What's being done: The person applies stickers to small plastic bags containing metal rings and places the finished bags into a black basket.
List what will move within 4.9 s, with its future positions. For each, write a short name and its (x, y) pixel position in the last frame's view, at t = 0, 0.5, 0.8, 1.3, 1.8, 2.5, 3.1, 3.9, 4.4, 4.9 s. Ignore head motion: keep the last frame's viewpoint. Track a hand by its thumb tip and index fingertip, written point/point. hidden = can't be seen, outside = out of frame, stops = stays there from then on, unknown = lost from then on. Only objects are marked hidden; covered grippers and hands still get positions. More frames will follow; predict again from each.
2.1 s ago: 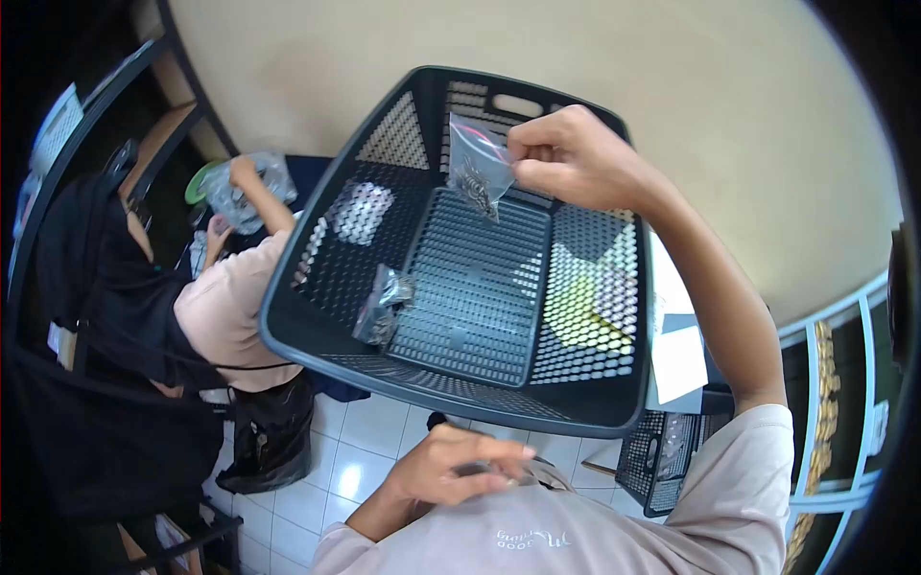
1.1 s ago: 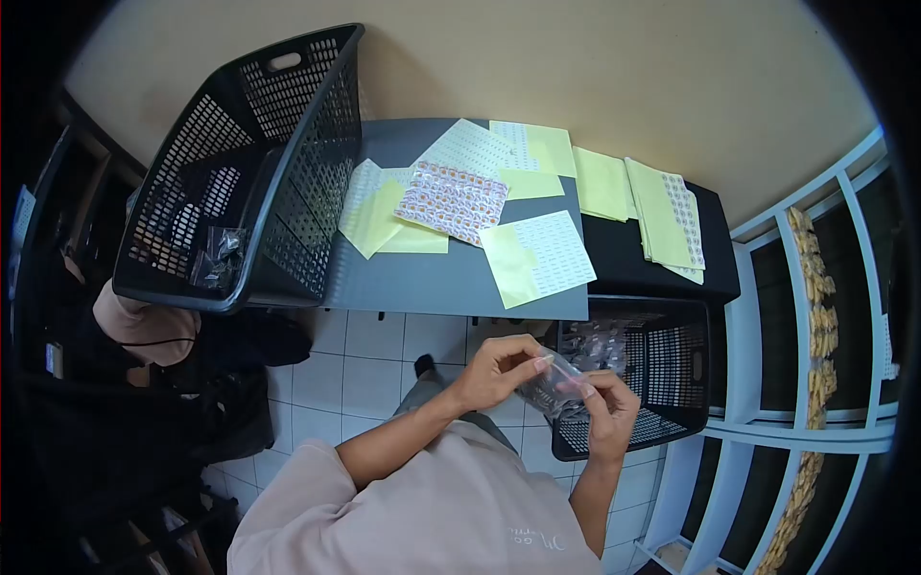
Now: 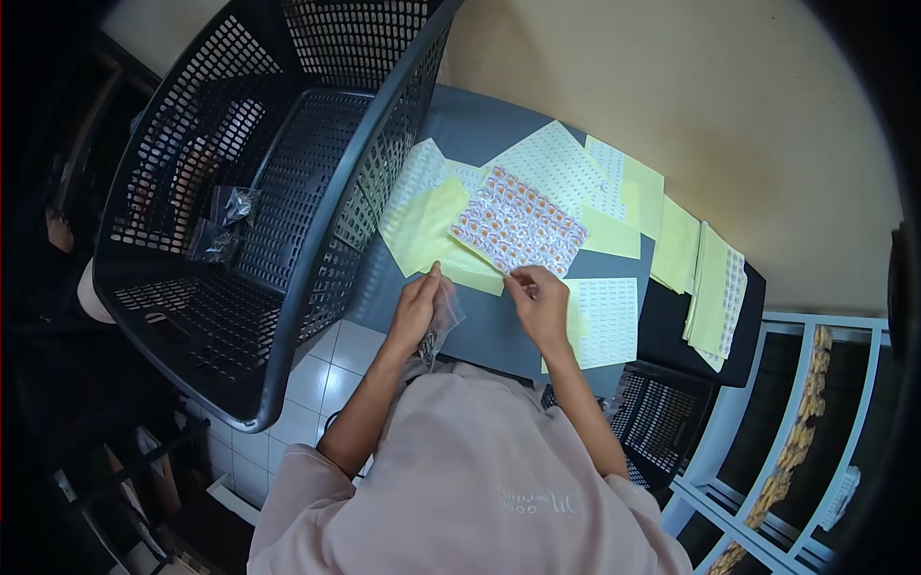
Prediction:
small clear zip bag of metal rings: (440, 319) (464, 308) (466, 312) (467, 296) (514, 206) (526, 214) (519, 198) (519, 204) (527, 219) (518, 221)
sheet of round orange and white stickers: (520, 226) (517, 222) (518, 219) (517, 213) (556, 187) stops
left hand: (437, 271)/(448, 289) (480, 263)/(487, 253) (482, 269)/(488, 256) (482, 247)/(488, 255) (488, 174)/(498, 182) (495, 183)/(508, 192) (486, 182)/(502, 191) (485, 179)/(500, 188) (494, 187)/(507, 200) (481, 182)/(497, 188)
right hand: (511, 281)/(514, 281) (501, 267)/(502, 265) (512, 262)/(514, 260) (544, 251)/(539, 254) (560, 236)/(557, 229) (534, 228)/(552, 209) (527, 226)/(518, 238) (540, 219)/(558, 215) (533, 222)/(543, 232) (519, 234)/(530, 226)

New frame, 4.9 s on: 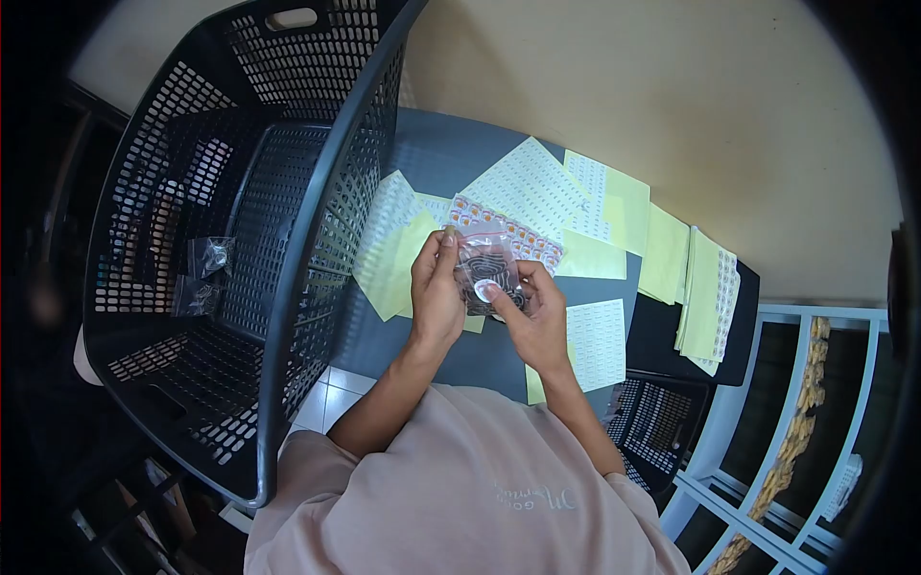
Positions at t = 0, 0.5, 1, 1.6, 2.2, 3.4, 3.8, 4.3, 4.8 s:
small clear zip bag of metal rings: (488, 273) (520, 268) (519, 276) (514, 283) (498, 294) (537, 332) (569, 365) (613, 409) (619, 464)
left hand: (446, 233)/(464, 238) (512, 291)/(510, 281) (516, 299)/(517, 279) (495, 290)/(501, 286) (477, 262)/(479, 268) (540, 297)/(531, 311) (573, 343)/(563, 351) (610, 397)/(604, 400) (613, 462)/(616, 455)
right hand: (489, 289)/(501, 277) (532, 278)/(534, 274) (529, 284)/(533, 280) (513, 305)/(523, 284) (503, 318)/(512, 296) (558, 334)/(554, 332) (588, 370)/(588, 360) (630, 432)/(634, 425) (617, 470)/(617, 464)

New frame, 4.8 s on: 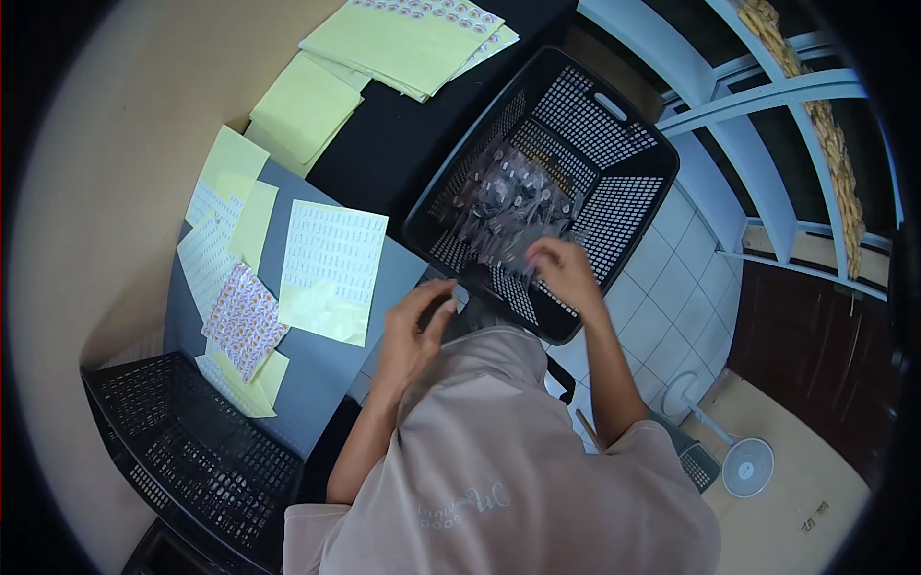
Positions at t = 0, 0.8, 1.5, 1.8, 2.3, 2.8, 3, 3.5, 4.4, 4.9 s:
small clear zip bag of metal rings: (530, 252) (574, 209) (556, 211) hidden hidden hidden hidden hidden hidden hidden
left hand: (455, 304)/(457, 288) (429, 271)/(417, 255) (423, 273)/(413, 257) (424, 275)/(415, 255) (425, 273)/(412, 250) (389, 345)/(367, 318) (307, 521)/(292, 506) outside outside outside
right hand: (538, 258)/(529, 254) (583, 205)/(593, 195) (561, 184)/(569, 199) (561, 185)/(567, 199) (545, 183)/(553, 180) (484, 140)/(485, 137) (386, 159)/(390, 163) (179, 491)/(184, 483) (225, 497)/(218, 491) (190, 494)/(186, 485)

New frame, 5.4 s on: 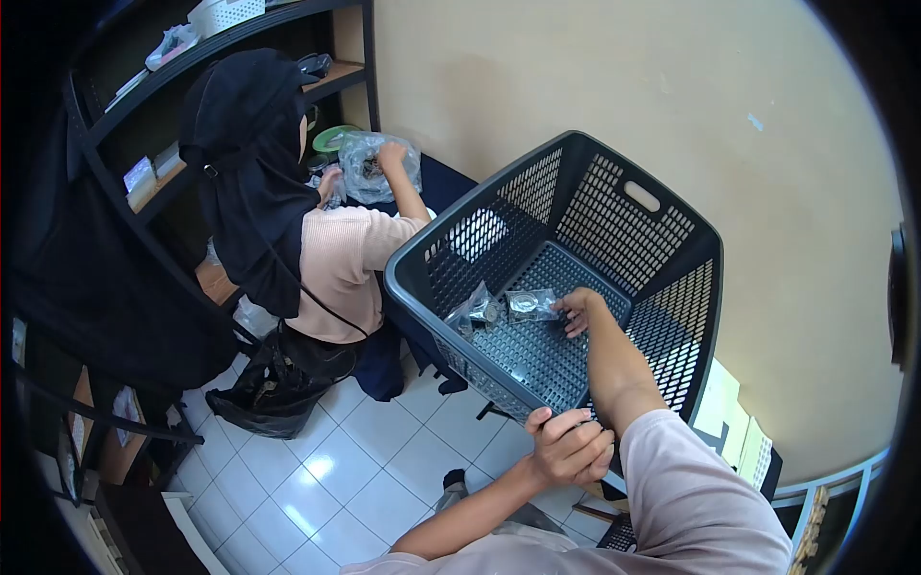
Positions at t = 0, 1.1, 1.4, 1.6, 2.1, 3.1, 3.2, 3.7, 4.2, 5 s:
small clear zip bag of metal rings: (531, 305) (648, 199) (786, 378) (742, 518) outside outside outside outside outside outside
left hand: (606, 447)/(608, 436) (607, 448)/(602, 441) (615, 508)/(615, 504) (692, 548)/(713, 511) (703, 568)/(701, 570) outside outside (681, 573)/(671, 574) outside outside
right hand: (549, 308)/(564, 316) (666, 181)/(655, 178) (806, 384)/(807, 377) (758, 511)/(760, 507) outside outside stops

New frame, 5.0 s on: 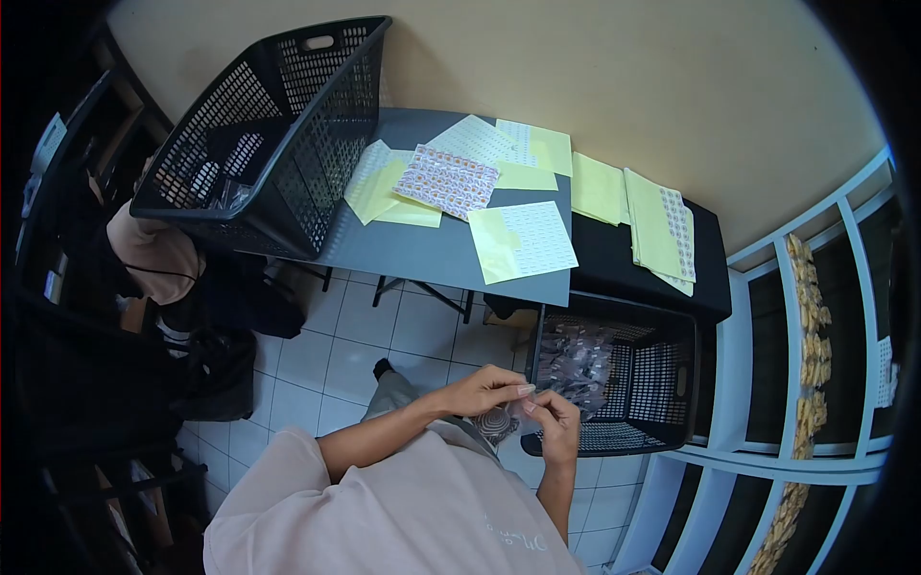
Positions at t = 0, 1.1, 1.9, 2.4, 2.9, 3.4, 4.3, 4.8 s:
small clear zip bag of metal rings: (505, 417) (396, 243) (424, 228) (429, 229) (403, 217) (423, 164) (421, 150) (439, 155)
left hand: (527, 391)/(525, 405) (406, 204)/(417, 217) (428, 198)/(434, 204) (428, 201)/(434, 208) (396, 185)/(408, 197) (397, 143)/(405, 148) (397, 133)/(403, 133) (404, 140)/(409, 145)
right hand: (529, 401)/(529, 410) (441, 199)/(443, 195) (441, 198)/(443, 197) (450, 197)/(452, 199) (462, 170)/(463, 172) (426, 165)/(422, 155) (420, 159)/(440, 148) (444, 164)/(457, 158)

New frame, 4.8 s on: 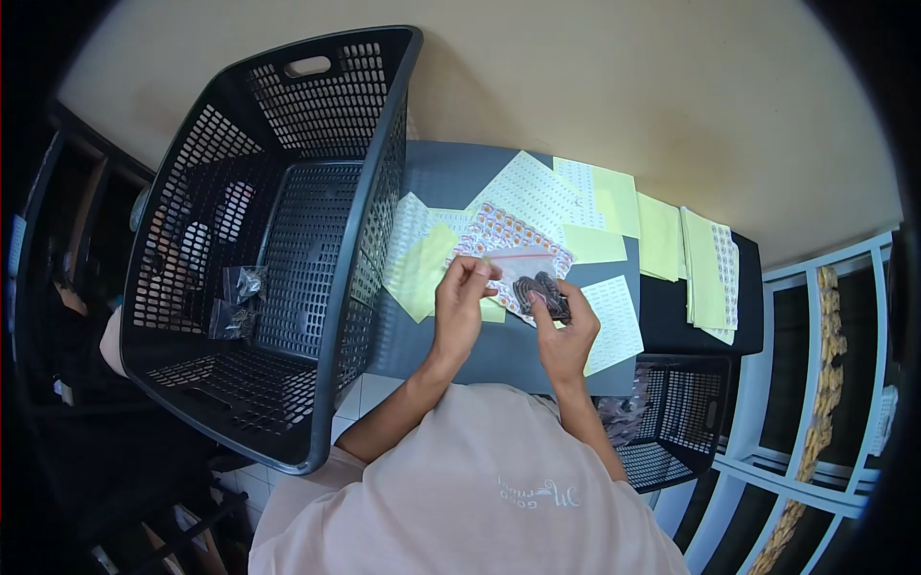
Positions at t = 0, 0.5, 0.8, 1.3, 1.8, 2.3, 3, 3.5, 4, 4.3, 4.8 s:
small clear zip bag of metal rings: (528, 286) (518, 285) (535, 300) (537, 315) (566, 320) (570, 320) (560, 320) stops
yellow backing sheet with small white labels: (607, 325) (607, 325) (607, 325) (590, 325) (613, 307) (624, 299) (623, 292) (628, 292) (622, 295) (619, 289) (618, 286)
left hand: (478, 264)/(485, 267) (496, 260)/(539, 248) (519, 260)/(558, 261) (523, 277)/(537, 296) (556, 283)/(570, 306) (562, 283)/(571, 306) (553, 283)/(559, 304) (554, 285)/(561, 307) (552, 286)/(561, 309) (556, 287)/(562, 308) (551, 288)/(555, 296)
right hand: (535, 298)/(549, 287) (516, 339)/(537, 282) (576, 312)/(582, 295) (621, 333)/(645, 318) (621, 323)/(635, 309) (638, 313)/(651, 302) (623, 309)/(640, 296) (636, 307)/(643, 303) (635, 311)/(635, 310) (628, 306)/(640, 306) (621, 304)/(643, 295)

